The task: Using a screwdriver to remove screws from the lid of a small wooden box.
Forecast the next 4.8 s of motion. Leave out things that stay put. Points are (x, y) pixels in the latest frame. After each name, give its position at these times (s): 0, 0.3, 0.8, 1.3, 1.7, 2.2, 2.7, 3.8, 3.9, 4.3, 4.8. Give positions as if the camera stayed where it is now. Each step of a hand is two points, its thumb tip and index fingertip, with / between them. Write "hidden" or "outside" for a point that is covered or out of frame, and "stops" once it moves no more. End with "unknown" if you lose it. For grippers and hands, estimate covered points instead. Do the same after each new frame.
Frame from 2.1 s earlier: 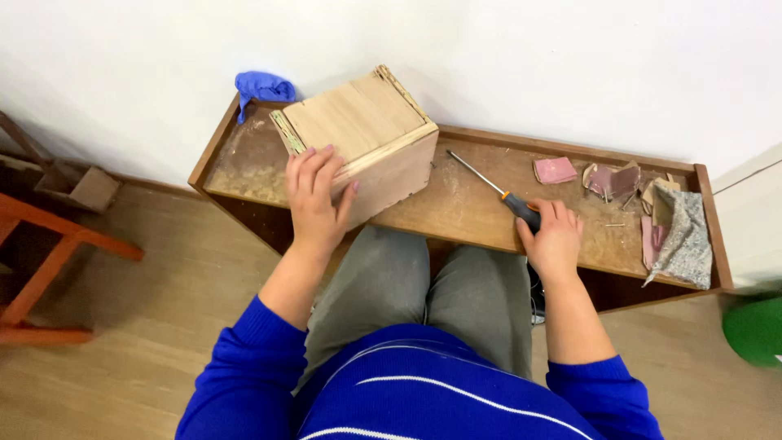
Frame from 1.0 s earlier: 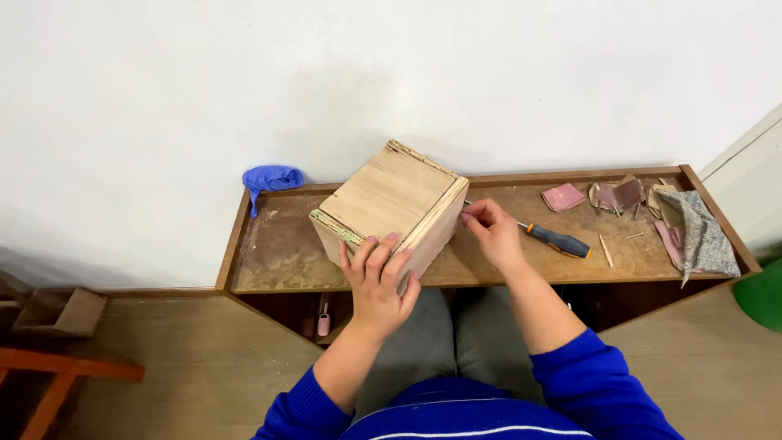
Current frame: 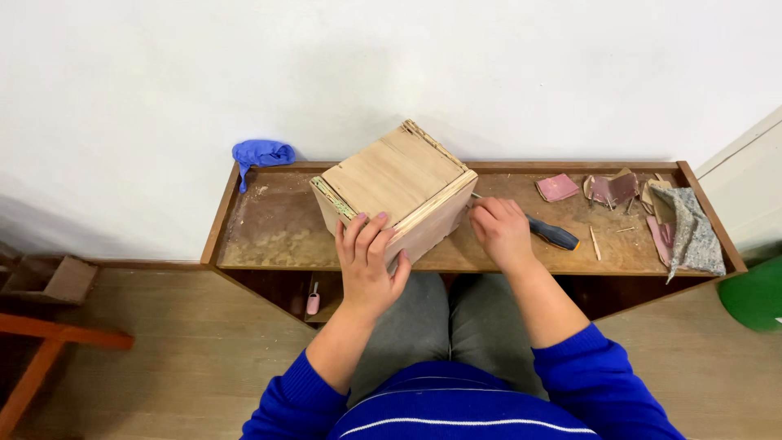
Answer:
small wooden box: (393, 191) (396, 192) (397, 192) (394, 192) (396, 192) (406, 206) (413, 207) (420, 200) stops
black and orange screwdriver: (529, 224) (529, 224) (529, 224) (529, 224) (529, 224) (529, 224) (520, 220) (552, 170) (543, 166) (513, 176) (492, 162)
small metal screw: (470, 208) (472, 210) (474, 214) (600, 218) (595, 218) (595, 218) (595, 218) hidden hidden hidden hidden
small metal screw: hidden hidden hidden hidden hidden (466, 235) (490, 209) (479, 219) (479, 218) (470, 220) (472, 219)
small metal screw: hidden hidden hidden hidden hidden (444, 255) (462, 224) stops
left hand: (402, 250)/(395, 229) (403, 251)/(394, 231) (403, 250)/(394, 230) (399, 250)/(390, 233) (389, 272)/(356, 224) (361, 217)/(325, 182) (369, 196)/(343, 169) (473, 239)/(474, 181) stops
right hand: (471, 211)/(474, 217) (468, 220)/(472, 214) (478, 217)/(480, 225) (597, 221)/(600, 220) (482, 225)/(490, 200) (469, 233)/(475, 192) (519, 222)/(530, 205) (677, 100)/(699, 43) (662, 96)/(681, 43) (608, 89)/(639, 57) (601, 44)/(567, 50)

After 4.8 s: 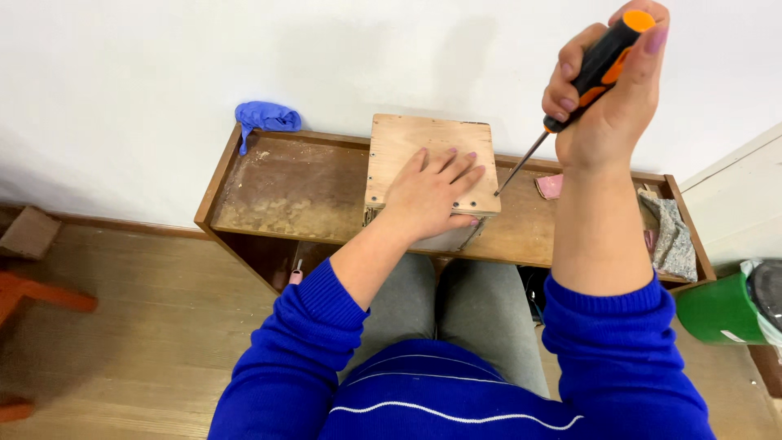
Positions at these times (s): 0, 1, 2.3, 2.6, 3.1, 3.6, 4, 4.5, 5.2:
black and orange screwdriver: (556, 122) (581, 92) (567, 112) (587, 105) (595, 119) (575, 111) (532, 87) (500, 73) (494, 86)
small metal screw: (496, 193) (499, 193) (501, 191) (503, 192) (503, 195) (500, 191) (491, 193) (494, 189) (570, 210)
left hand: (476, 222)/(482, 168) (571, 95)/(574, 75) (584, 109)/(577, 88) (583, 112)/(580, 92) (586, 121)/(566, 108) (568, 105)/(564, 83) (505, 82)/(494, 60) (466, 88)/(462, 80) (479, 99)/(472, 81)
right hand: (660, 26)/(616, 34) (648, 33)/outside (578, 70)/(613, 45) (590, 70)/(629, 26) (586, 72)/(636, 44) (569, 129)/(560, 114) (487, 203)/(496, 193) (500, 191)/(496, 188) (572, 218)/(573, 213)

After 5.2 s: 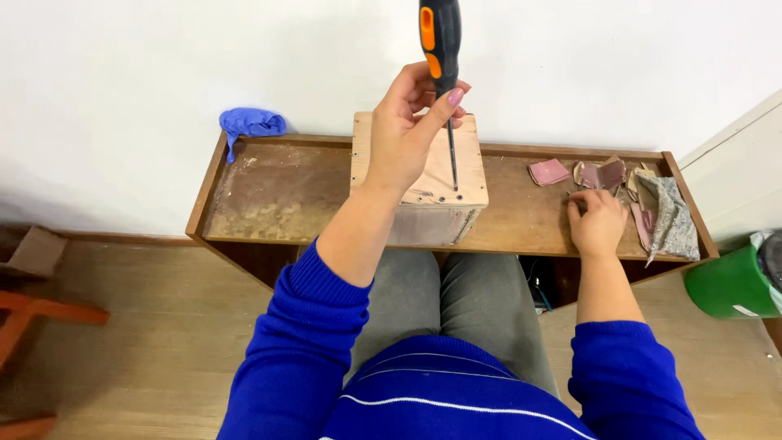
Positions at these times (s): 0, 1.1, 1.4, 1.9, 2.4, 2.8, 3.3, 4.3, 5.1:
black and orange screwdriver: (445, 90) (478, 115) (500, 119) (486, 147) (489, 125) (487, 120) (481, 124) (497, 110) (498, 100)
small metal screw: (459, 197) (459, 197) (459, 197) (460, 198) (462, 191) (462, 190) (461, 189) (461, 188) (464, 177)
left hand: (458, 93)/(450, 74) (495, 118)/(486, 96) (507, 130)/(497, 115) (483, 210)/(472, 172) (479, 194)/(480, 178) (478, 192)/(479, 179) (477, 192)/(474, 179) (470, 199)/(466, 189) (480, 188)/(467, 183)
right hand: (572, 203)/(572, 198) (463, 185)/(473, 186) (509, 96)/outside (474, 80)/(494, 52) outside/(494, 24) (522, 21)/(499, 23) (492, 49)/(518, 29) (520, 55)/(526, 35) (542, 15)/(527, 13)

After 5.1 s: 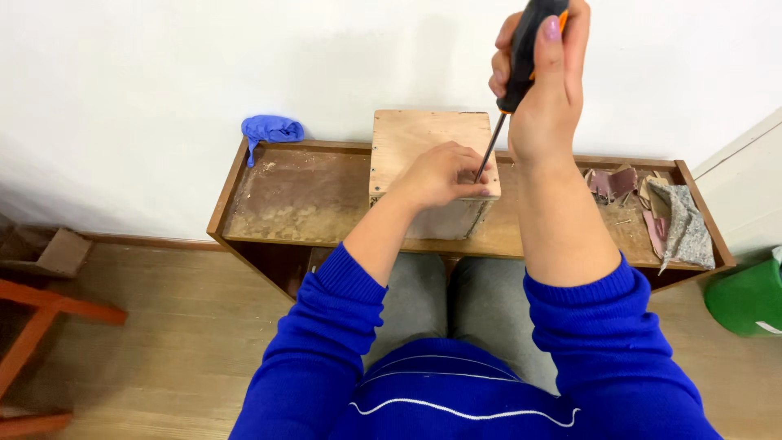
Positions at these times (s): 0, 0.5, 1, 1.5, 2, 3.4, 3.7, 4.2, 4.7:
black and orange screwdriver: (510, 101) (496, 107) (503, 100) (503, 101) (507, 97) (575, 161) (542, 181) (611, 199) (612, 159)
small metal screw: (475, 181) (473, 180) (475, 180) (474, 181) (476, 181) hidden (498, 159) hidden hidden
left hand: (491, 192)/(479, 186) (486, 190)/(481, 188) (486, 192)/(481, 188) (483, 193)/(477, 189) (482, 193)/(460, 186) (485, 184)/(474, 179) (504, 157)/(483, 168) (443, 182)/(428, 176) (435, 198)/(430, 173)
right hand: (551, 20)/(537, 20) (563, 13)/(478, 33) (558, 23)/(520, 21) (503, 28)/(539, 15) (538, 17)/(518, 21) (534, 148)/(551, 138) (498, 179)/(508, 163) (578, 189)/(584, 180) (585, 150)/(613, 134)

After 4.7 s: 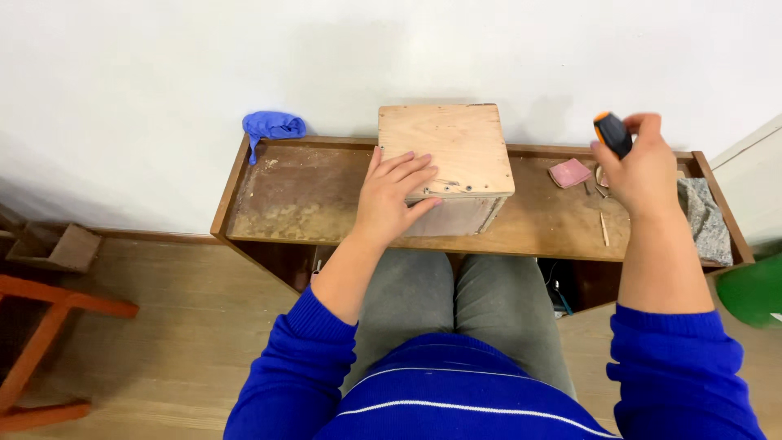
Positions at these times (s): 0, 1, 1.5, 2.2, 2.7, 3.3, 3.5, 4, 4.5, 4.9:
black and orange screwdriver: (627, 154) (551, 125) (526, 120) (511, 103) (504, 110) (509, 137) (484, 112) (506, 114) (526, 98) (536, 121)
right hand: (598, 145)/(629, 128) (625, 78)/(627, 29) (564, 74)/(566, 38) (561, 15)/(515, 39) (556, 7)/(487, 48) (561, 70)/(563, 80) outside/(460, 46) (521, 1)/(527, 45) outside (642, 15)/(608, 52)

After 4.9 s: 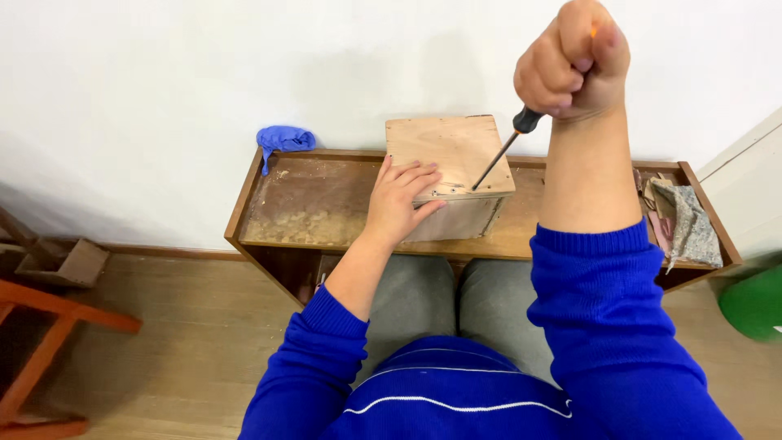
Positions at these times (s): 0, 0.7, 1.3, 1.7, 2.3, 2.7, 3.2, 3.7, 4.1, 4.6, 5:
black and orange screwdriver: (527, 120) (513, 122) (514, 107) (501, 123) (515, 118) (512, 111) (510, 125) (517, 110) (526, 125) (514, 112) (503, 129)
right hand: (607, 28)/(585, 62) (548, 39)/(545, 72) outside/(523, 15) (521, 38)/(518, 68) (544, 31)/(527, 54) (507, 13)/(526, 29) (532, 54)/(526, 61) (542, 14)/(550, 12) (590, 45)/(568, 73) (529, 14)/(532, 7) (553, 28)/(530, 71)

